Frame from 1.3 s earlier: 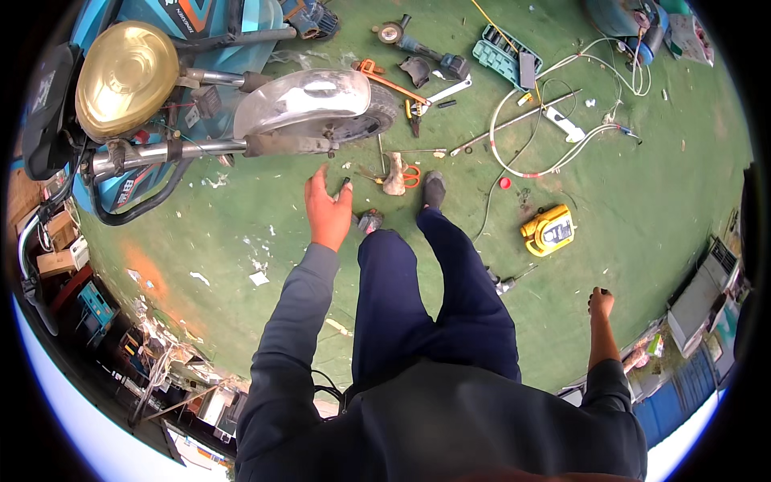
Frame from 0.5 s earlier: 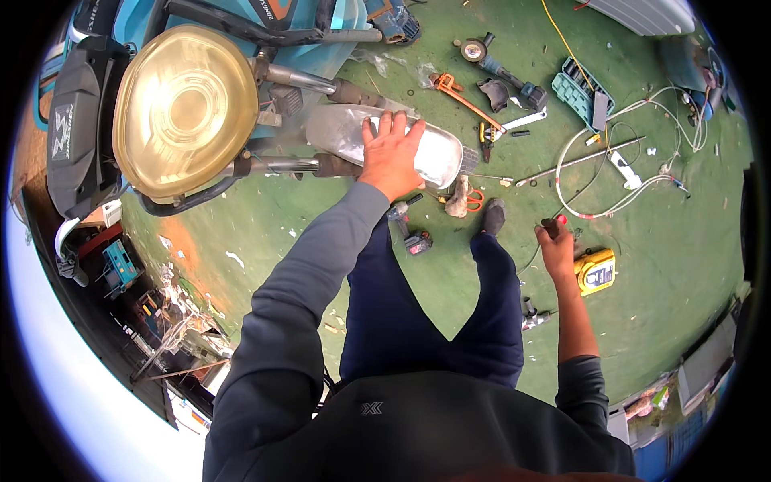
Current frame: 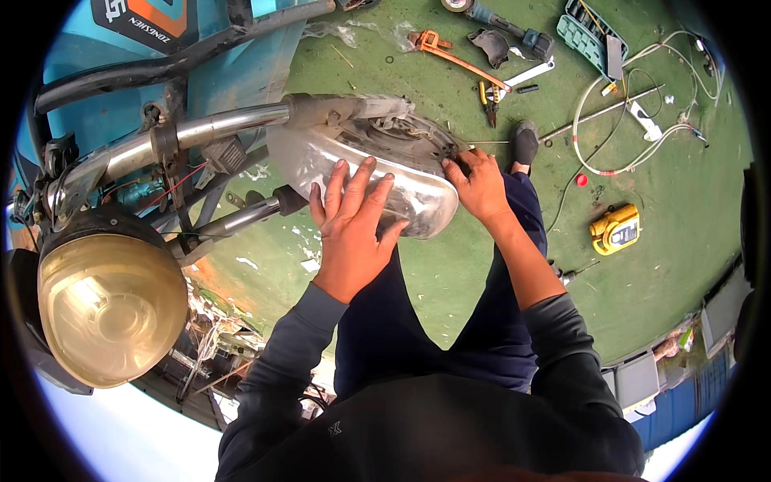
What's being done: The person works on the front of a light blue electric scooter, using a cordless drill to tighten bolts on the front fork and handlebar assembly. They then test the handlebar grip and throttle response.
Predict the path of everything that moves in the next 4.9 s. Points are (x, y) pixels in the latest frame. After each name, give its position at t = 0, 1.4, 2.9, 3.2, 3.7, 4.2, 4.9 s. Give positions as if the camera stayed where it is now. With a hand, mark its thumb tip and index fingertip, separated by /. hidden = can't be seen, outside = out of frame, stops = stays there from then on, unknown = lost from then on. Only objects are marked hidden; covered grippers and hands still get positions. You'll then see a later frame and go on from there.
rectangular LED lamp with bracket: (224, 154) (224, 154) (224, 154) (224, 154) (224, 154) (257, 119) (254, 176)
small metal bolt: hidden hidden (515, 186) (504, 195) (512, 193) (508, 199) (322, 79)
left hand: (397, 226)/(388, 175) (354, 227)/(293, 220) (390, 140)/(320, 155) (368, 152)/(311, 161) (269, 140)/(251, 152) (241, 99)/(217, 119) (255, 181)/(247, 153)
right hand: (446, 166)/(457, 161) (376, 85)/(374, 83) (528, 181)/(526, 185) (516, 190)/(516, 197) (520, 192)/(520, 197) (518, 199)/(516, 201) (340, 78)/(338, 71)

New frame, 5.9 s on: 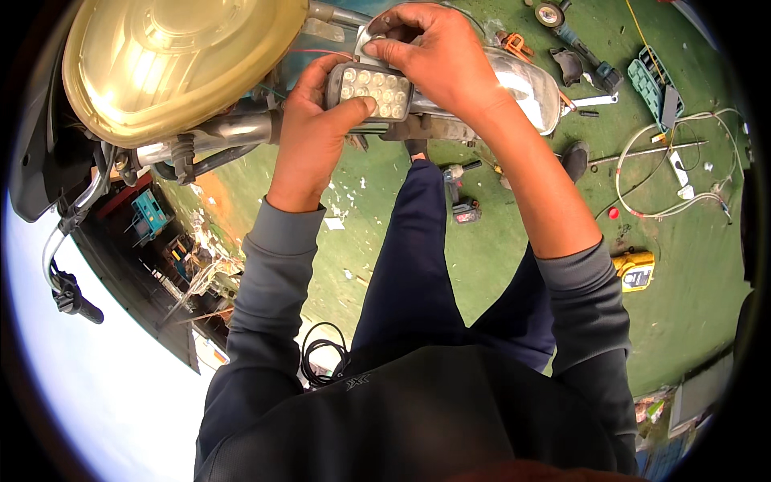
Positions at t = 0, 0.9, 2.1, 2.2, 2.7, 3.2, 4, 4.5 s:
rectangular LED lamp with bracket: (372, 93) (388, 73) (364, 94) (359, 96) (363, 114) (366, 110) (372, 95) (364, 93)
round black horn: hidden (360, 161) hidden hidden hidden (408, 39) (430, 21) (434, 4)
small metal bolt: hidden hidden hidden (385, 46) (376, 57) (377, 54) (377, 49) (369, 49)
left hand: (370, 100)/(358, 61) (369, 158)/(372, 143) (343, 77)/(372, 53) (331, 81)/(371, 52) (362, 77)/(372, 43) (349, 66)/(362, 41) (364, 61)/(373, 53) (358, 59)/(367, 49)
right hand: (377, 47)/(384, 31) (352, 7)/(356, 3) (381, 44)/(385, 38) (384, 50)/(386, 40) (380, 70)/(385, 57) (371, 67)/(398, 20) (400, 31)/(419, 14) (413, 11)/outside

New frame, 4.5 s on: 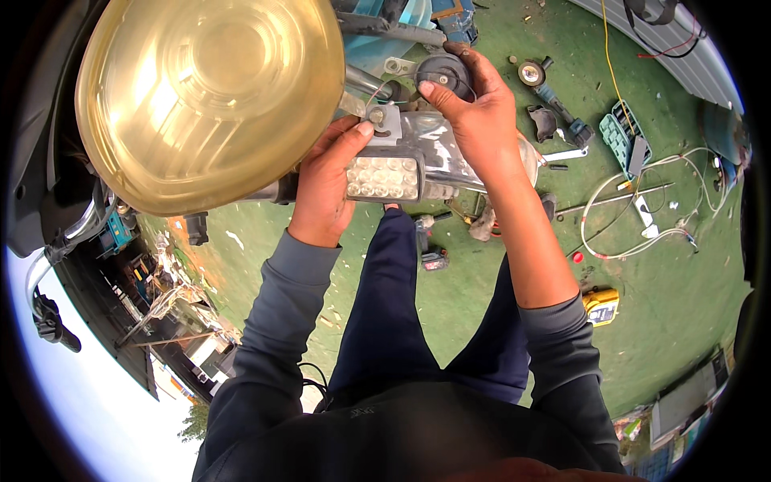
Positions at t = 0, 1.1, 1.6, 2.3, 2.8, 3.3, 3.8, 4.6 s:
rectangular LED lamp with bracket: (383, 177) (381, 151) (380, 142) (363, 115) (339, 118) hidden hidden hidden
round black horn: (443, 80) (415, 90) (381, 56) (349, 32) (329, 24) (350, 37) (350, 43) hidden
small metal bolt: (376, 117) (358, 109) (355, 100) (331, 77) hidden hidden hidden hidden
left hand: (365, 127)/(373, 116) (345, 116)/(347, 102) (351, 106)/(351, 96) (327, 86)/(323, 73) (318, 80)/(312, 77) (320, 80)/(318, 72) (331, 96)/(325, 83) (353, 90)/(347, 75)
right hand: (422, 84)/(444, 55) (411, 92)/(409, 70) (373, 53)/(369, 45) (351, 66)/(365, 37) (323, 75)/(329, 58) (332, 73)/(337, 64) (334, 83)/(336, 70) (282, 141)/(288, 139)

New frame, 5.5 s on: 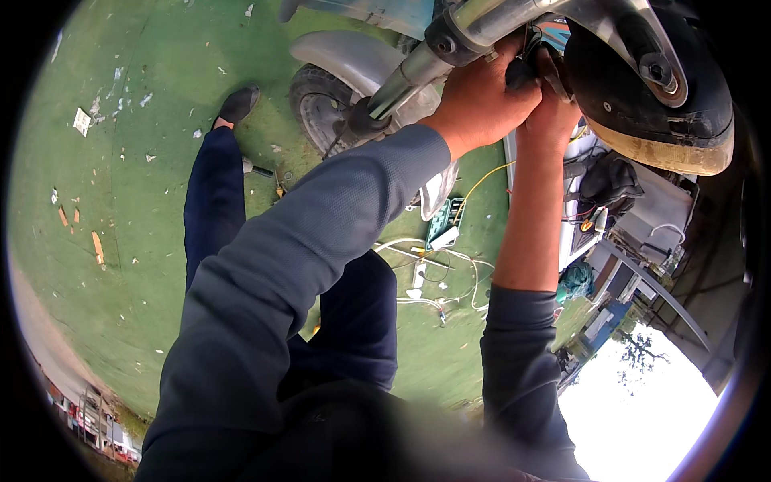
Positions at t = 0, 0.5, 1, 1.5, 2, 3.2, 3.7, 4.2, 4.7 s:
rectangular LED lamp with bracket: (520, 72) (511, 71) (511, 68) (509, 70) (506, 67) (495, 47) (453, 55) (468, 49) (454, 42)
round black horn: hidden hidden hidden hidden hidden hidden hidden (506, 23) (488, 32)
left hand: (533, 84)/(532, 42) (529, 84)/(523, 38) (530, 85)/(521, 37) (527, 88)/(519, 39) (520, 84)/(519, 33) (529, 71)/(511, 44) (469, 13)/(469, 4) (477, 26)/(468, 18) (468, 23)/(453, 12)
right hand: (535, 54)/(538, 44) (534, 52)/(539, 48) (531, 56)/(531, 56) (531, 43)/(532, 34) (531, 32)/(540, 19) (518, 49)/(526, 41) (521, 50)/(539, 51) (446, 120)/(457, 104) (491, 44)/(497, 35)

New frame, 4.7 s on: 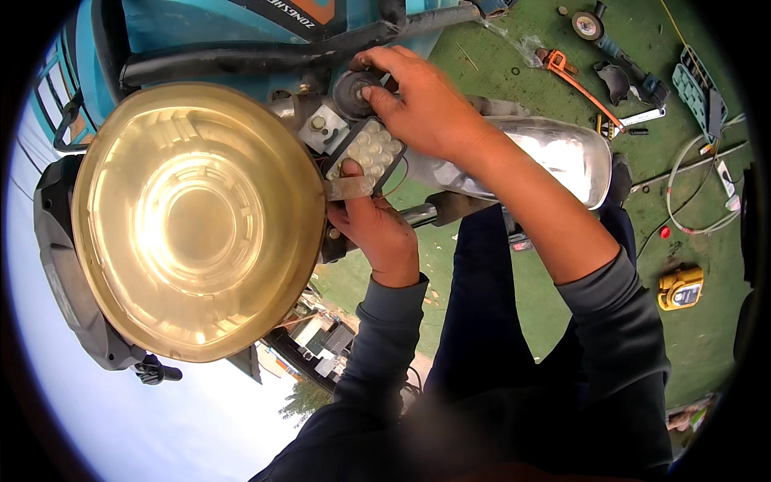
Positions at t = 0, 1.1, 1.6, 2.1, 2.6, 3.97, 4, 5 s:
rectangular LED lamp with bracket: (367, 154) (337, 170) (356, 159) (359, 150) (331, 176) (316, 172) (316, 173) (335, 166)
round black horn: (358, 94) (360, 112) (352, 88) (340, 81) (358, 96) stops
left hand: (336, 174)/(337, 162) (333, 186)/(336, 159) (352, 169)/(363, 150) (359, 163)/(368, 155) (340, 184)/(354, 165) (326, 170)/(324, 149) (324, 169)/(319, 149) (338, 157)/(323, 139)
right hand: (369, 93)/(363, 67) (377, 126)/(377, 93) (373, 92)/(370, 68) (366, 82)/(355, 60) (372, 105)/(373, 85) (457, 178)/(452, 143) (474, 194)/(467, 163) (407, 121)/(404, 98)

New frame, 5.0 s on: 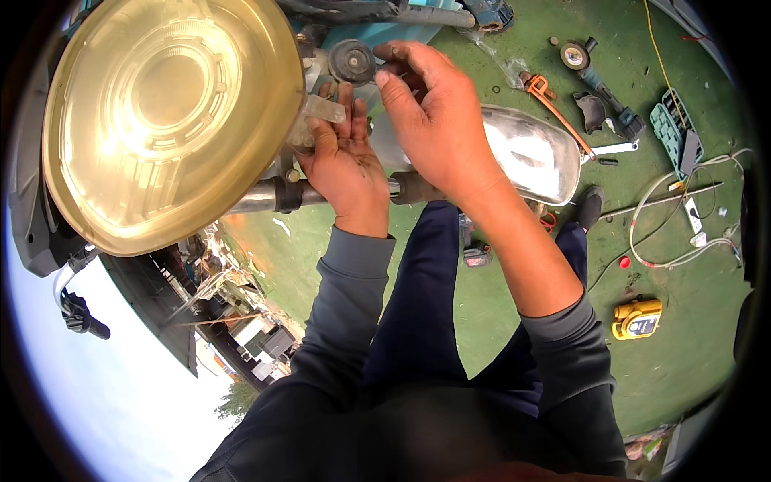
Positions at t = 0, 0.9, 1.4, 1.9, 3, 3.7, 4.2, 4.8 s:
rectangular LED lamp with bracket: (306, 127) (243, 114) (230, 112) hidden (224, 122) (238, 126) (204, 154) hidden
cordless impact driver: (472, 245) (472, 245) (472, 245) (472, 230) (619, 198) (625, 168) (616, 162) (614, 156)
left hand: (312, 116)/(301, 100) (266, 110)/(293, 87) (244, 110)/(278, 80) (406, 38)/(410, 21) (239, 114)/(274, 102) (267, 123)/(289, 106) (280, 151)/(292, 137) (288, 133)/(306, 105)
right hand: (387, 80)/(388, 61) (577, 255)/(578, 252) (483, 235)/(486, 237) (483, 204)/(481, 212) (629, 222)/(620, 222) (631, 163)/(634, 162) (615, 136)/(619, 132) (630, 159)/(633, 153)

